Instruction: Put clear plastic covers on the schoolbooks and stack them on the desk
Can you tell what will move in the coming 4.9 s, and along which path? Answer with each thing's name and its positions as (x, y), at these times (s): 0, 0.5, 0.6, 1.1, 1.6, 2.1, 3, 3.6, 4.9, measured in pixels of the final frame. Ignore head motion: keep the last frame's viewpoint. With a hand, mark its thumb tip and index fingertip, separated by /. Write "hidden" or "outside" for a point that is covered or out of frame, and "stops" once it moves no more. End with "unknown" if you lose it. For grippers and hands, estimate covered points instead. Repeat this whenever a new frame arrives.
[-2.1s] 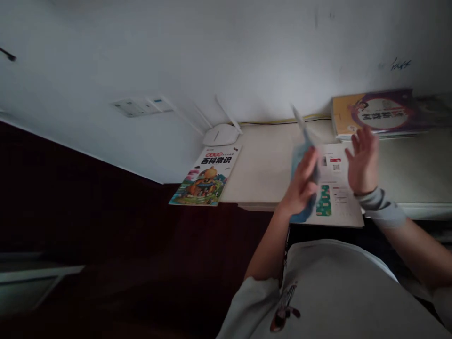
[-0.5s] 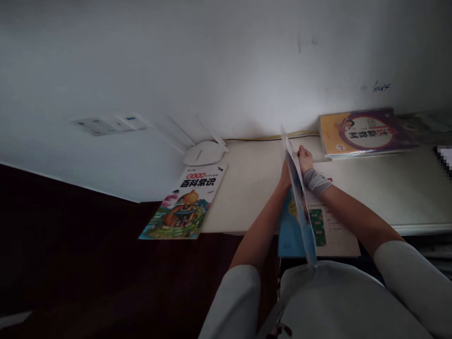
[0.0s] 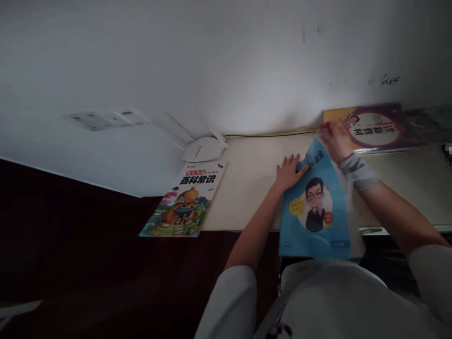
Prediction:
blue physics book with a cartoon man: (315, 204) (318, 212) (320, 213) (343, 220) (346, 202) (343, 199) (345, 195) (341, 200) (347, 197)
clear plastic book cover: (316, 200) (318, 212) (320, 213) (343, 218) (347, 198) (344, 193) (345, 190) (341, 195) (347, 193)
left hand: (308, 164)/(299, 154) (309, 176)/(296, 167) (308, 176)/(296, 169) (302, 193)/(289, 200) (302, 171)/(300, 164) (301, 166)/(301, 162) (300, 162)/(300, 163) (302, 164)/(301, 166) (313, 169)/(313, 154)

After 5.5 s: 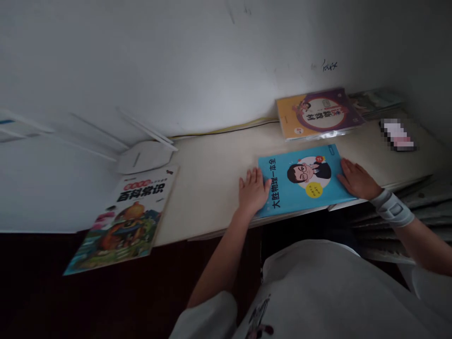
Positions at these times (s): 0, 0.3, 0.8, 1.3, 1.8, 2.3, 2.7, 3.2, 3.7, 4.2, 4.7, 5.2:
clear plastic book cover: (304, 176) (305, 174) (305, 173) (303, 185) (303, 184) (304, 188) (303, 190) (304, 188) (304, 187) (301, 189) (302, 186) (300, 185)
left hand: (269, 179)/(262, 168) (262, 156)/(262, 159) (253, 158)/(255, 159) (255, 197)/(252, 201) (253, 194)/(250, 196) (267, 203)/(275, 200) (301, 209)/(307, 199) (319, 223)/(316, 192) (318, 226)/(316, 192) (315, 225)/(315, 192) (310, 199)/(314, 193) (307, 179)/(311, 175)
right hand: (338, 174)/(339, 160) (328, 140)/(334, 145) (340, 147)/(341, 147) (360, 176)/(359, 182) (358, 170)/(361, 177) (346, 181)/(346, 185) (342, 179)/(344, 183) (344, 180)/(344, 183) (310, 214)/(313, 198) (353, 198)/(345, 192) (324, 195)/(316, 194) (321, 177)/(319, 180)

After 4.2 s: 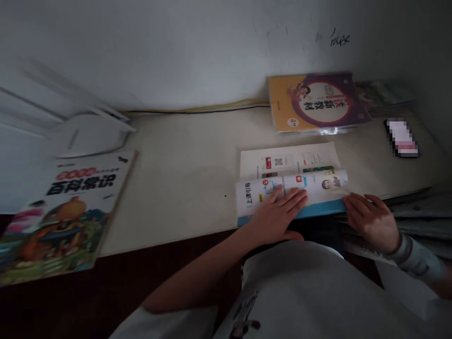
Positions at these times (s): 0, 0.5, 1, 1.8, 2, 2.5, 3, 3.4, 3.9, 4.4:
clear plastic book cover: (292, 193) (293, 192) (291, 197) (294, 182) stops
left hand: (304, 241)/(307, 201) (301, 209)/(306, 201) (300, 191)/(306, 184) (244, 148)/(230, 160) (252, 145)/(241, 156) (253, 149)/(257, 144) (293, 139)/(298, 126) (267, 116)/(272, 112) (279, 127)/(278, 120) (278, 113)/(282, 112)
right hand: (349, 212)/(341, 203) (318, 208)/(308, 203) (318, 190)/(313, 190) (322, 137)/(331, 143) (328, 140)/(332, 145) (328, 148)/(327, 146) (330, 148)/(329, 148) (319, 130)/(317, 123) (318, 125)/(316, 124) (306, 124)/(307, 122)

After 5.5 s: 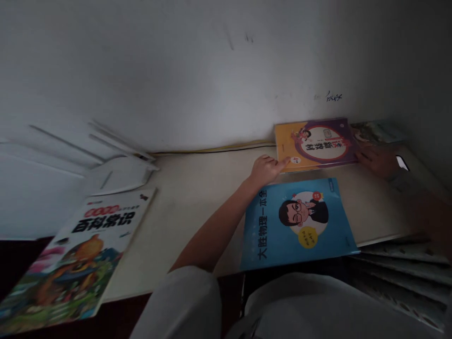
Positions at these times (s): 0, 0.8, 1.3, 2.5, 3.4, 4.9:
blue physics book with a cartoon man: (298, 222) (298, 222) (298, 222) (300, 221) (301, 248) (317, 141)
clear plastic book cover: (298, 222) (298, 222) (298, 222) (300, 221) (301, 248) (317, 141)
left hand: (279, 164)/(288, 161) (301, 192)/(298, 189) (302, 183)/(300, 187) (294, 183)/(292, 189) (301, 221)/(293, 206) (305, 169)/(302, 159)
right hand: (358, 159)/(354, 157) (364, 166)/(360, 155) (357, 174)/(353, 168) (330, 181)/(330, 181) (333, 207)/(336, 205) (333, 162)/(331, 153)

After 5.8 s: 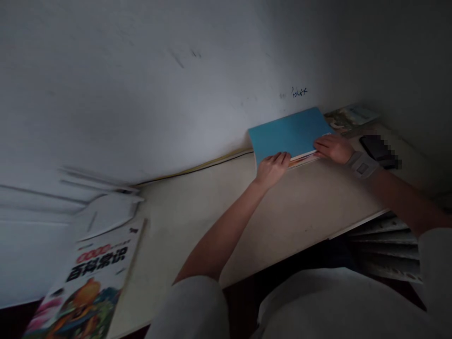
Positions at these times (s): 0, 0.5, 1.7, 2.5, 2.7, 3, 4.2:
clear plastic book cover: hidden hidden hidden (238, 240) (241, 238) (240, 244) (235, 253)
left hand: (282, 161)/(288, 156) (294, 168)/(290, 152) (142, 287)/(136, 277) (241, 289)/(249, 275) (249, 278)/(249, 265) (226, 279)/(233, 278) (191, 325)/(211, 325)
right hand: (315, 154)/(313, 148) (316, 150)/(312, 141) (299, 225)/(293, 209) (286, 252)/(278, 238) (290, 257)/(282, 238) (290, 255)/(283, 232) (316, 272)/(304, 268)

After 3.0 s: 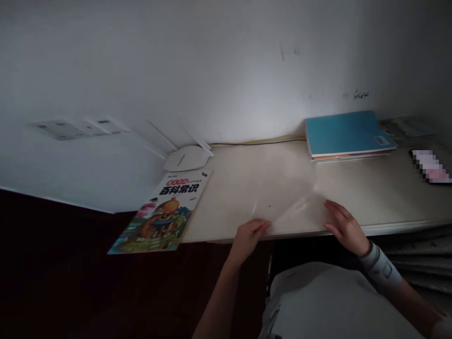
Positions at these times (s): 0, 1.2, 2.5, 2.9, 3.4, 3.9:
colorful illustrated encyclopedia book: (165, 211) (165, 211) hidden (281, 212) stops
clear plastic book cover: (282, 203) (278, 208) (322, 207) stops
left hand: (269, 224)/(271, 227) (237, 248)/(248, 256) unknown
right hand: (324, 225)/(321, 203) (345, 244)/(334, 240) (348, 230)/(345, 216) (344, 225)/(340, 210) (300, 244)/(301, 212) (306, 237)/(305, 212)

